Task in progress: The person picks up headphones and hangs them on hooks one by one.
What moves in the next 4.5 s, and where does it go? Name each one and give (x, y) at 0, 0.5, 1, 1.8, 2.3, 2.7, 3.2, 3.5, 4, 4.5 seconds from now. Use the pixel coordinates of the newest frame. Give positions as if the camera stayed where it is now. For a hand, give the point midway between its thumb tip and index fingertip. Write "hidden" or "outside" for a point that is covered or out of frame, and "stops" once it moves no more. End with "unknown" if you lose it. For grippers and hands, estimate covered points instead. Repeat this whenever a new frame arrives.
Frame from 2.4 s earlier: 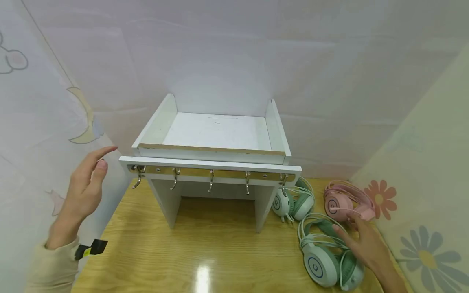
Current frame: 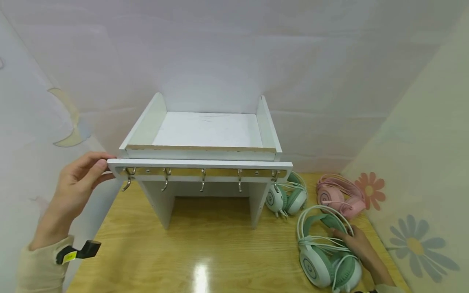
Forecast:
mint green headphones: (329, 248) (329, 250) (327, 246) (325, 245) (326, 243) (325, 242) (322, 241) (320, 240) (314, 241) (303, 243)
right hand: (342, 229) (340, 230) (343, 227) (356, 231) (360, 227) (361, 227) (360, 227) (355, 224) (345, 214) (336, 217)

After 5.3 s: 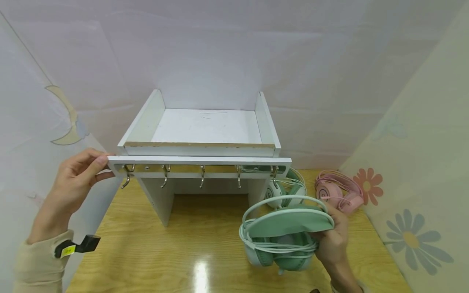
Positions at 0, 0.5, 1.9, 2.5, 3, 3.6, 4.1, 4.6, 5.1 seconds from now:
mint green headphones: (284, 236) (273, 232) (231, 232) (218, 234) (206, 232) (185, 232) (169, 231) (158, 230) (148, 227)
right hand: (319, 224) (309, 221) (269, 221) (253, 223) (242, 224) (220, 221) (205, 221) (191, 222) (182, 222)

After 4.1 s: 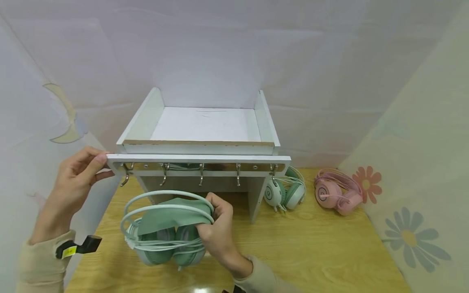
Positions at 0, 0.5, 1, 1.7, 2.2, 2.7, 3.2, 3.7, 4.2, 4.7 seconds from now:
mint green headphones: (168, 230) (157, 228) (148, 225) (141, 223) (134, 222) (137, 216) (135, 214) (135, 211) (137, 207) (137, 206)
right hand: (204, 219) (191, 220) (182, 220) (173, 216) (164, 215) (161, 208) (159, 206) (157, 203) (154, 199) (154, 197)

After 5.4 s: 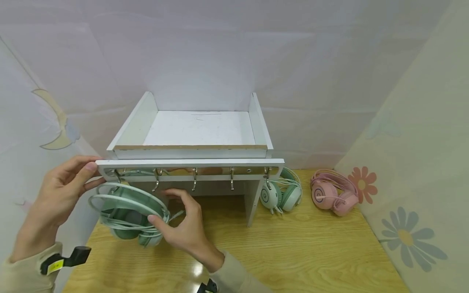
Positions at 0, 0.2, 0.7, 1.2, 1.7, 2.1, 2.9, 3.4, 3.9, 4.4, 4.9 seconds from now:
right hand: (160, 205) (172, 207) (207, 211) (227, 211) (246, 209) (261, 203) (279, 186) (285, 178) (291, 174) (294, 171) (299, 170)

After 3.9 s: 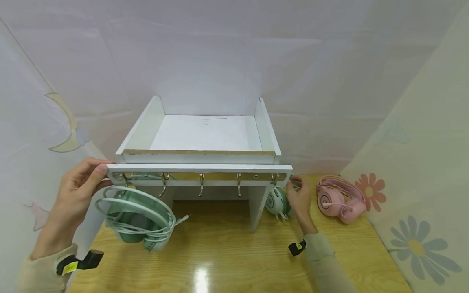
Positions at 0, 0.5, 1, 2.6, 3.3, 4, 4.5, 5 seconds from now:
mint green headphones: (282, 199) (282, 199) (284, 198) (285, 200) (285, 202) (288, 203) stops
right hand: (297, 180) (300, 176) (305, 176) (302, 188) (302, 186) (308, 184) (310, 182) (317, 183)

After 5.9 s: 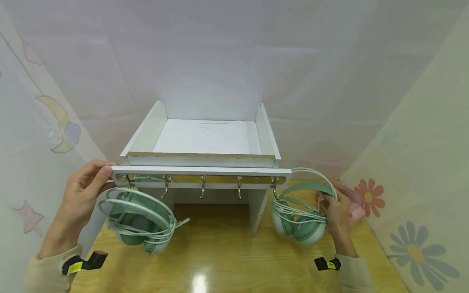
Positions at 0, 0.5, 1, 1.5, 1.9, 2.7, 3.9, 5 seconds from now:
mint green headphones: (302, 209) (305, 212) (309, 214) (315, 221) (319, 227) (315, 235) (295, 242) (269, 243)
right hand: (328, 194) (335, 199) (342, 203) (346, 202) (353, 211) (356, 230) (331, 225) (309, 237)

